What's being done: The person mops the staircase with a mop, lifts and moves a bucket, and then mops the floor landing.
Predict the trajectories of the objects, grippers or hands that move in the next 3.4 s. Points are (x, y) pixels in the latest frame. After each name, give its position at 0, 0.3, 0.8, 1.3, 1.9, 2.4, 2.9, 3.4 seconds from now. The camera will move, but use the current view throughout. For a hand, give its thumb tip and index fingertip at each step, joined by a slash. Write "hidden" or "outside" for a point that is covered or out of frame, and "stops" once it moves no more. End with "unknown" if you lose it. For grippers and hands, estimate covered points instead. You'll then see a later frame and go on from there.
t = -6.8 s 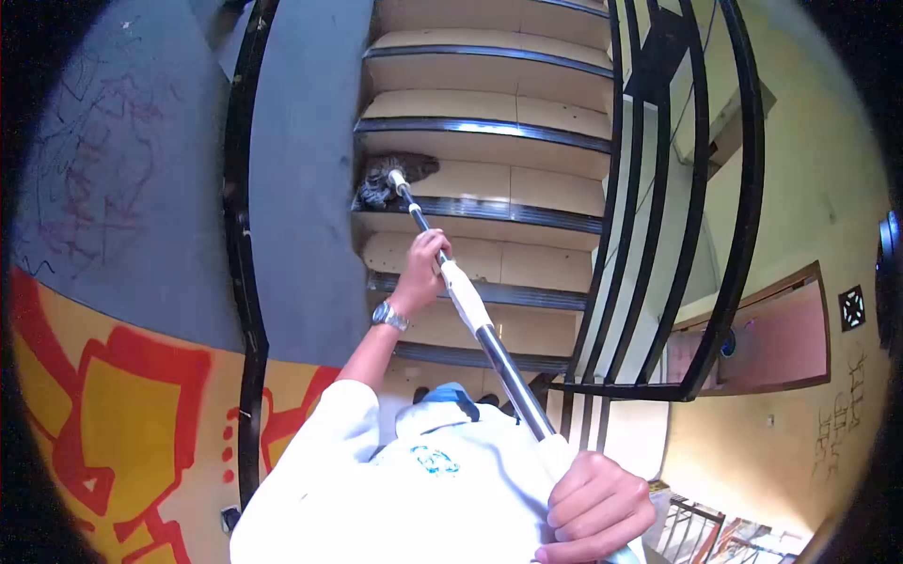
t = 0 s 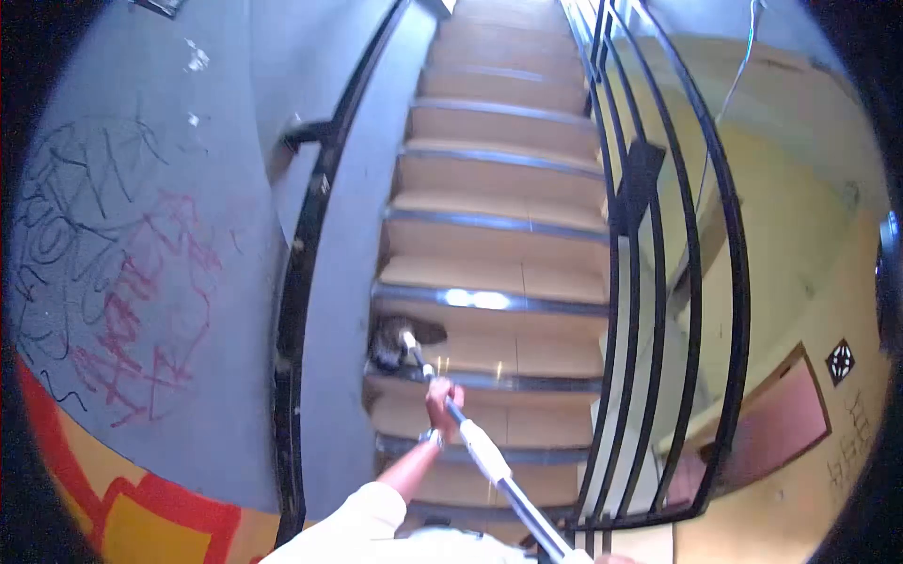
string mop with metal and white handle: (483, 450) (482, 450) (548, 482) (564, 494) (577, 531) (529, 471) (582, 530) (631, 549)
left hand: (457, 388)/(451, 397) (463, 392)/(455, 400) (564, 429)/(556, 429) (578, 452)/(577, 447) (549, 472)/(549, 466) (466, 412)/(457, 416) (546, 462)/(536, 463) (614, 501)/(613, 496)

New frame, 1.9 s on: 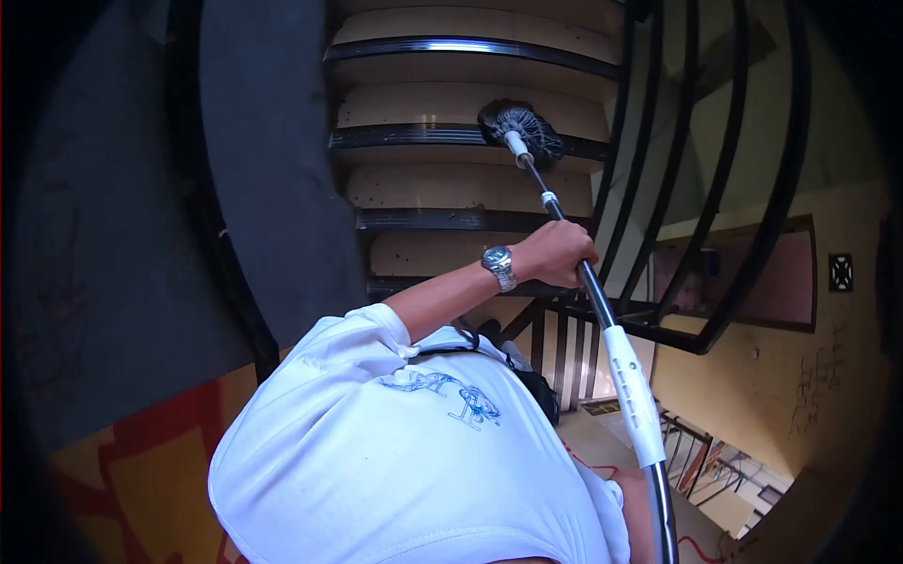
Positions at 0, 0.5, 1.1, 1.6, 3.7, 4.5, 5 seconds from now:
string mop with metal and white handle: (632, 392) (595, 317) (639, 393) (669, 404) hidden (617, 369) (605, 375)
left hand: (580, 276)/(579, 268) (477, 196)/(465, 202) (578, 264)/(565, 264) (641, 318)/(640, 310) unknown

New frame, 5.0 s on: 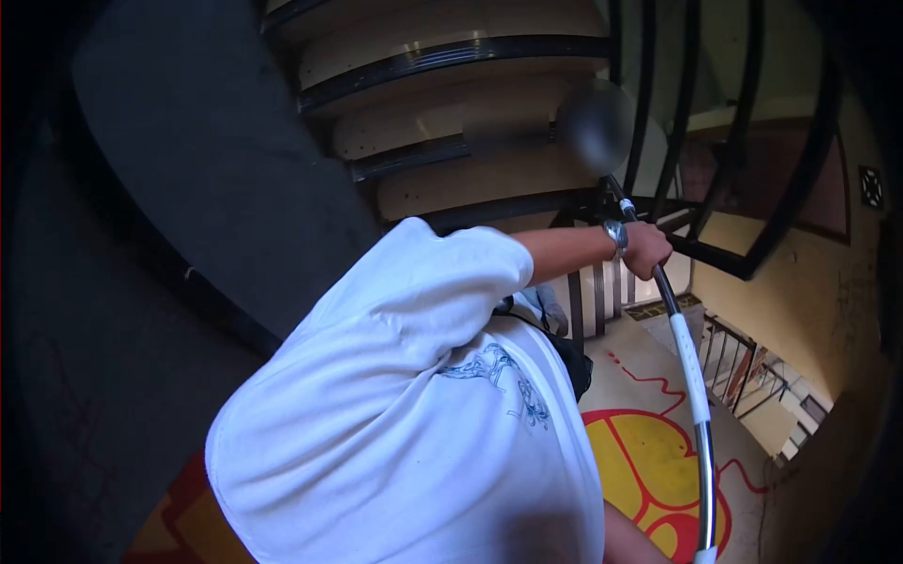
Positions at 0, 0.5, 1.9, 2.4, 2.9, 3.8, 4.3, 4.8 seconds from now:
string mop with metal and white handle: (646, 332) (632, 342) hidden (561, 227) (694, 304) (613, 313) (579, 375) (583, 416)

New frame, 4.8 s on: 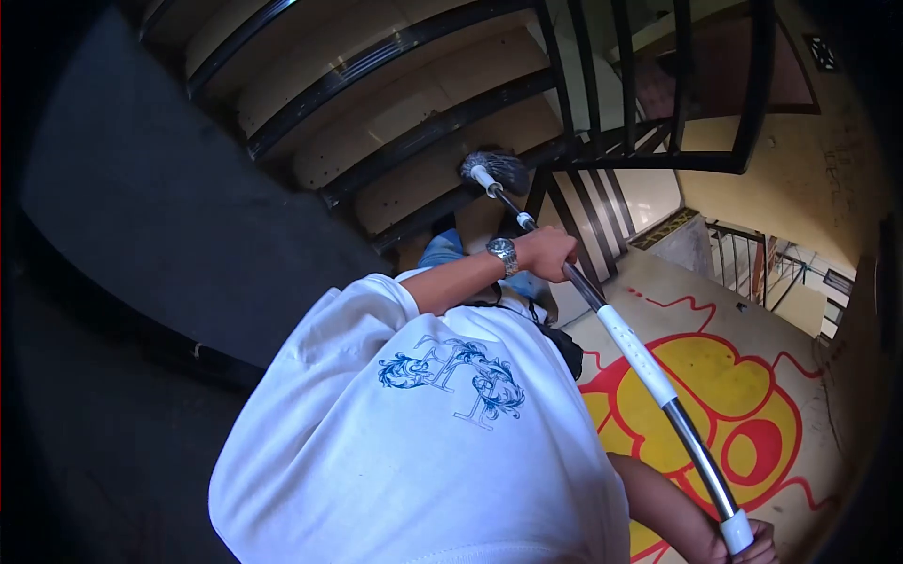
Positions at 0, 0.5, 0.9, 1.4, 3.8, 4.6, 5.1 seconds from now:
string mop with metal and white handle: (636, 354) (553, 286) (601, 286) (646, 314) (687, 194) (698, 246) (703, 279)
left hand: (563, 274)/(557, 265) (497, 255)/(490, 247) (513, 245)/(514, 235) (578, 270)/(565, 264) (731, 441)/(744, 450) unknown

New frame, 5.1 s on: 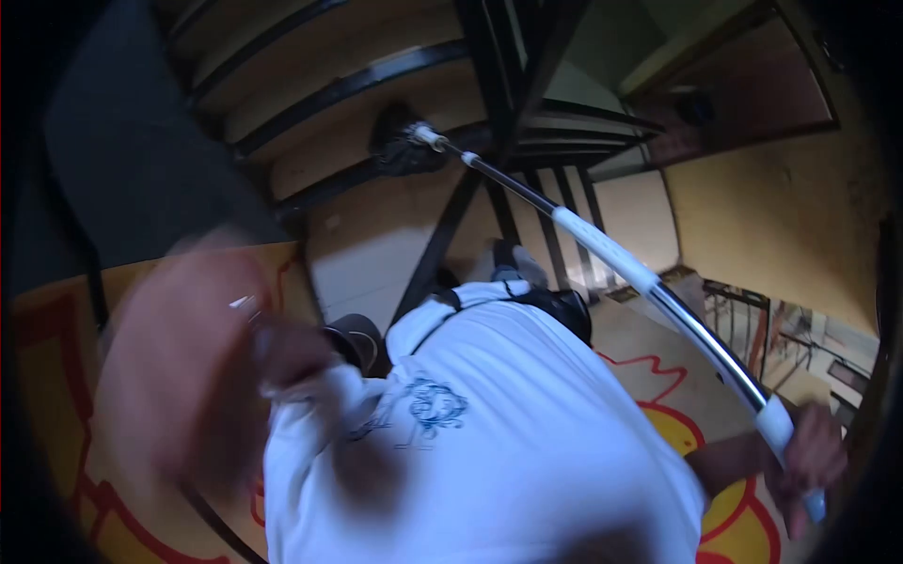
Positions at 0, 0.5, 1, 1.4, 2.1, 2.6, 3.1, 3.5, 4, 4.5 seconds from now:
string mop with metal and white handle: (604, 248) (602, 214) (339, 208) (474, 255) (389, 290) (324, 300) (491, 310) (443, 364) (280, 298) (375, 305)
left hand: (479, 481)/(502, 493) (541, 203)/(545, 197) (352, 178)/(341, 188) (501, 186)/(491, 184) (399, 228)/(396, 227) (345, 223)/(340, 230) (524, 222)/(515, 219) (457, 262)/(445, 264) (303, 229)/(300, 232) (368, 240)/(364, 241)
right hand: (813, 493)/(803, 478) (850, 362)/(834, 371) (657, 302)/(624, 309) outside outside outside outside outside (369, 519)/(368, 495) (594, 554)/(599, 525)

